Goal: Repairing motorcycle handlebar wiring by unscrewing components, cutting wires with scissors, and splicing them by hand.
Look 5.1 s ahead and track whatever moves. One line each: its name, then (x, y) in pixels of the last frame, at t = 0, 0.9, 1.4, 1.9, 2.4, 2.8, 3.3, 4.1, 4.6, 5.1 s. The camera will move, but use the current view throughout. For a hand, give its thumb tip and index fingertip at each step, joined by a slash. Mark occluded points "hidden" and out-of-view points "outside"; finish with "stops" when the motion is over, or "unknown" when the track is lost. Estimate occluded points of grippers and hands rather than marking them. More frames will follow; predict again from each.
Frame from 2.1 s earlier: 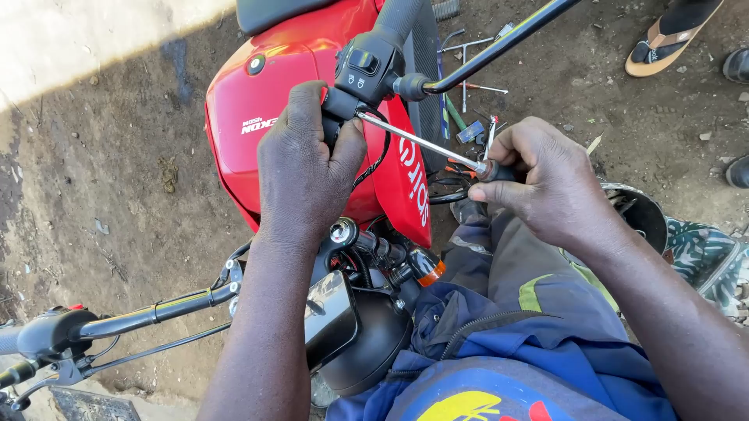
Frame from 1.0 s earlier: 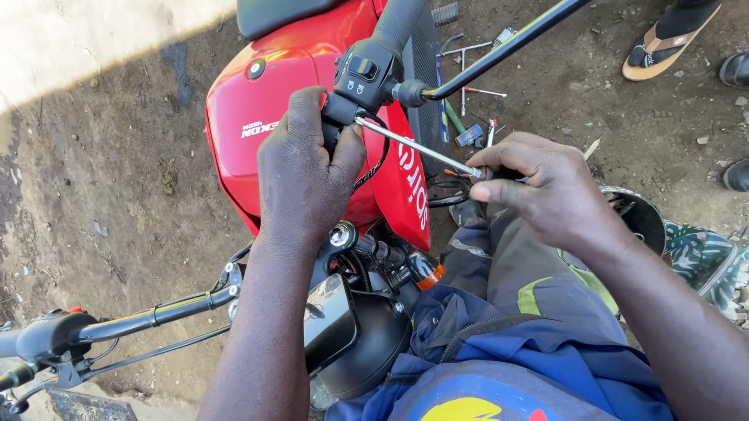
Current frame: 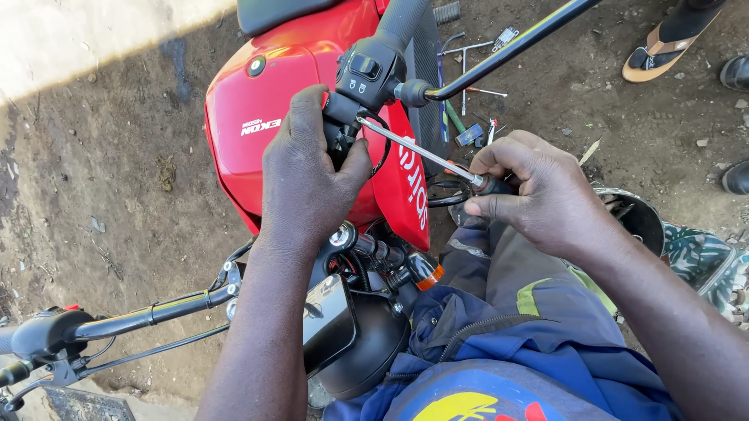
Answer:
screwdriver with black and red handle: (456, 170) (459, 160) (463, 168) (472, 178) (472, 178) (474, 176) (461, 170) (469, 170) (469, 169) (461, 171)
black handlebar switch with red buttons: (339, 116) (340, 115) (347, 118) (343, 118) (345, 118) (341, 115) (341, 118) (343, 121) (331, 116) (322, 117)
left hand: (361, 144)/(330, 97) (369, 130)/(345, 119) (335, 84)/(335, 131) (331, 81)/(336, 125) (341, 83)/(327, 131) (326, 109)/(341, 123) (341, 102)/(340, 126) (339, 93)/(335, 134) (269, 83)/(348, 114) (355, 133)/(343, 128)
right hand: (469, 213)/(478, 178) (480, 190)/(486, 153) (489, 201)/(496, 174) (513, 230)/(515, 182) (510, 223)/(511, 178) (509, 220)/(506, 179) (497, 208)/(486, 175) (509, 210)/(504, 180) (506, 214)/(501, 178) (486, 216)/(509, 198)

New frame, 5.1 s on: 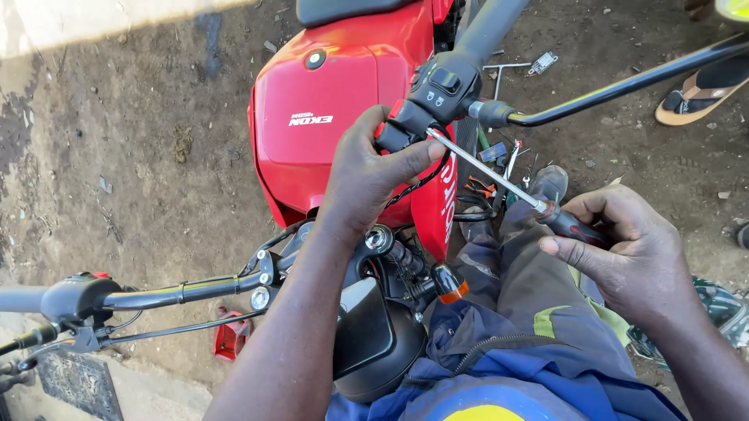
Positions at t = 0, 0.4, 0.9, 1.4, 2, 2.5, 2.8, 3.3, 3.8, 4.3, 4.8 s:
screwdriver with black and red handle: (522, 195) (528, 195) (530, 196) (528, 195) (525, 196) (525, 206) (531, 196) (526, 210) (519, 207) (538, 201) (527, 198)
black handlebar switch with red buttons: (405, 124) (408, 123) (412, 123) (414, 117) (413, 119) (414, 122) (418, 120) (414, 122) (429, 126) (432, 132) (437, 132)
left hand: (440, 146)/(420, 138) (427, 148)/(406, 157) (430, 147)/(437, 139) (419, 131)/(422, 130) (431, 107)/(418, 138) (435, 116)/(421, 142) (424, 103)/(428, 115) (425, 109)/(426, 110) (432, 103)/(430, 114) (437, 99)/(429, 112) (444, 101)/(434, 107)
right hand: (543, 245)/(568, 230) (546, 243)/(574, 228) (549, 243)/(574, 232) (548, 241)/(574, 228) (538, 229)/(569, 206) (566, 237)/(542, 221) (550, 235)/(573, 204) (574, 232)/(545, 240) (555, 244)/(548, 232) (564, 236)/(561, 222) (549, 228)/(552, 215)

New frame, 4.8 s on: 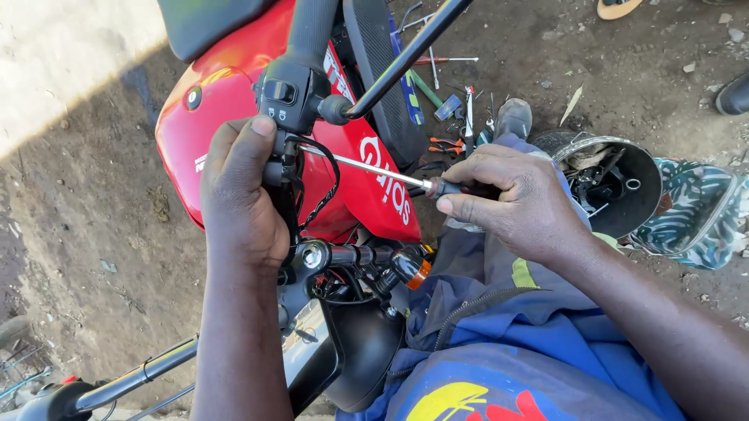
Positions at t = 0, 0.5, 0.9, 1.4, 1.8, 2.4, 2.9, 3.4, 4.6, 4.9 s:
screwdriver with black and red handle: (410, 180) (407, 183) (407, 188) (412, 179) (427, 168) (431, 158) (415, 161) (407, 156) (384, 155) (381, 159)
black handlebar switch with red buttons: (280, 154) (277, 155) (277, 158) (282, 153) (296, 152) (304, 129) (283, 140) (276, 139) (270, 144) (267, 145)
left hand: (264, 125)/(271, 129) (264, 123)/(267, 132) (264, 124)/(262, 142) (267, 124)/(267, 133) (286, 127)/(286, 111) (300, 100)/(290, 91) (280, 109)/(268, 82) (266, 107)/(262, 95) (248, 113)/(249, 145) (246, 114)/(257, 123)
right hand: (439, 204)/(442, 187) (435, 206)/(437, 192) (435, 210)/(439, 199) (440, 215)/(440, 190) (463, 194)/(460, 150) (462, 178)/(454, 154) (452, 183)/(445, 157) (449, 184)/(438, 148) (415, 183)/(432, 162) (404, 183)/(412, 167)

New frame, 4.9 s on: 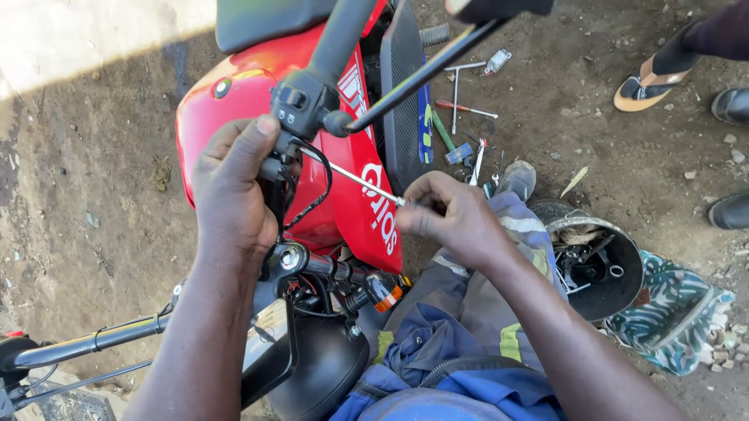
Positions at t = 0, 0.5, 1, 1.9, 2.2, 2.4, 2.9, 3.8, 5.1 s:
left hand: (270, 124)/(277, 133) (237, 116)/(255, 145) (266, 123)/(279, 147) (263, 113)/(269, 152) (263, 115)/(271, 153) (261, 113)/(272, 151) (265, 117)/(277, 149) stops
right hand: (396, 219)/(409, 206) (397, 218)/(387, 222) (389, 220)/(403, 203) (385, 216)/(403, 197) (407, 206)/(404, 203) (399, 227)/(404, 191) (394, 218)/(406, 199) (387, 209)/(398, 179) (400, 217)/(392, 192)

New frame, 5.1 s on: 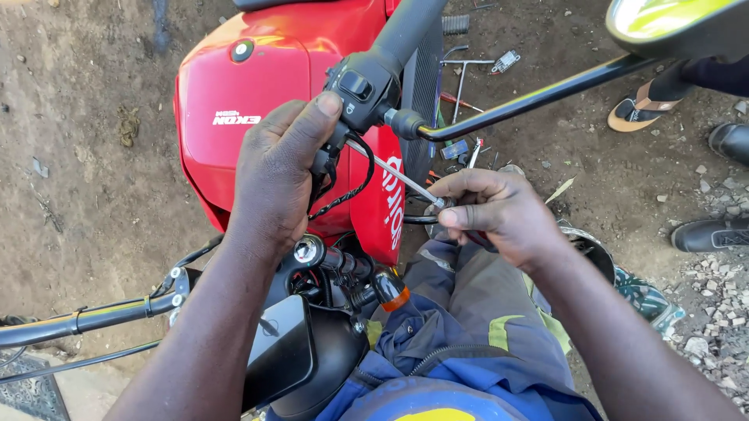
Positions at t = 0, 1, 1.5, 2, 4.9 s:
screwdriver with black and red handle: (427, 194) (419, 196) (427, 185) (509, 91) hidden
black cable with coloured wire ends: (357, 191) (357, 191) (357, 191) (357, 191) (314, 264)
left hand: (337, 103)/(335, 140) (323, 105)/(327, 136) (270, 158)/(277, 183) (323, 357)/(321, 334) (279, 315)/(278, 310)
right hand: (441, 223)/(433, 195) (427, 222)/(418, 209) (366, 210)/(369, 169) (462, 87)/(470, 51) (471, 258)/(473, 258)

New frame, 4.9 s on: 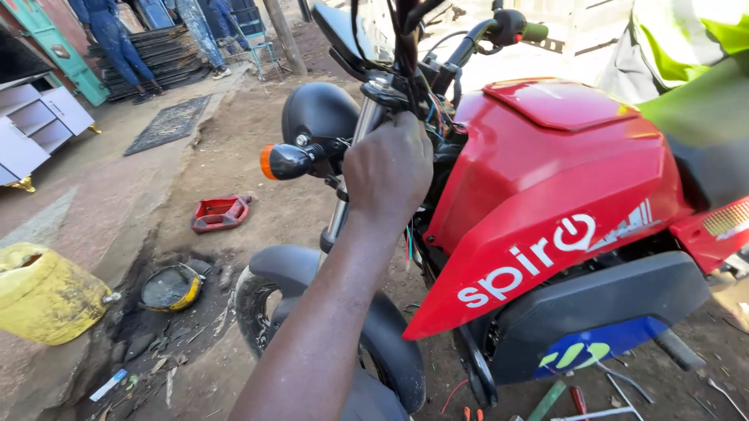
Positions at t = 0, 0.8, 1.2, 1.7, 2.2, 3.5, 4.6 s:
black cable with coloured wire ends: (412, 222) (420, 118) (423, 100) (422, 92) (426, 90) (427, 125) (422, 137)
left hand: (416, 129)/(409, 140) (401, 69)/(395, 63) (413, 84)/(408, 57) (412, 88)/(396, 77) (412, 88)/(402, 67) (405, 85)/(393, 58) outside/(388, 17)
right hand: outside (422, 136)/(428, 120) (424, 109)/(435, 122) (423, 109)/(434, 115) (422, 111)/(436, 122) (431, 154)/(437, 138) (472, 230)/(462, 212)

